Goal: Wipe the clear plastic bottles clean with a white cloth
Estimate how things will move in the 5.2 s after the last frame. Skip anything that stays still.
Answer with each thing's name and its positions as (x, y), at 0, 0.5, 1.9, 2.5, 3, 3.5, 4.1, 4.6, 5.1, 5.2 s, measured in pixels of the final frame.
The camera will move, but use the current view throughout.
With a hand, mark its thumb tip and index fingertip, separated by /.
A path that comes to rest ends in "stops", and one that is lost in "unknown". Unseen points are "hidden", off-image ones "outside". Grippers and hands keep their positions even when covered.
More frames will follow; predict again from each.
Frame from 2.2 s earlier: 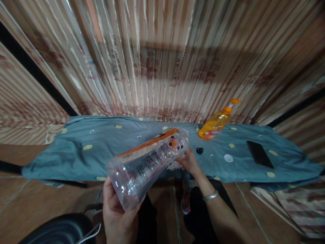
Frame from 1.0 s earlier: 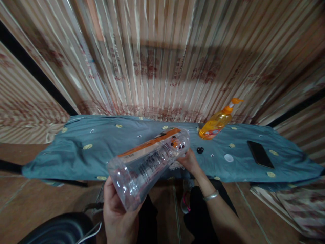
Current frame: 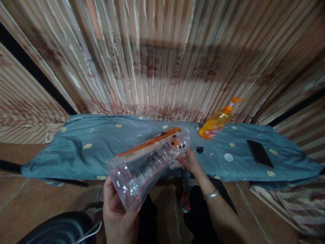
clear plastic bottle with orange label: (147, 163) (147, 163) (147, 164) (147, 164) (147, 165) (146, 168) (145, 168) (143, 169) stops

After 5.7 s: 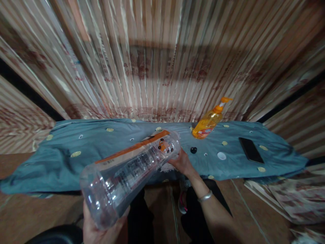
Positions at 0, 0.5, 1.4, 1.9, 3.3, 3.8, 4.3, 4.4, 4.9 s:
left hand: (126, 196)/(100, 177) (127, 195)/(101, 176) (129, 195)/(100, 175) (130, 197)/(102, 176) (131, 201)/(101, 184) (135, 200)/(100, 181) (134, 201)/(103, 181) (133, 200)/(101, 182) (135, 199)/(102, 179)

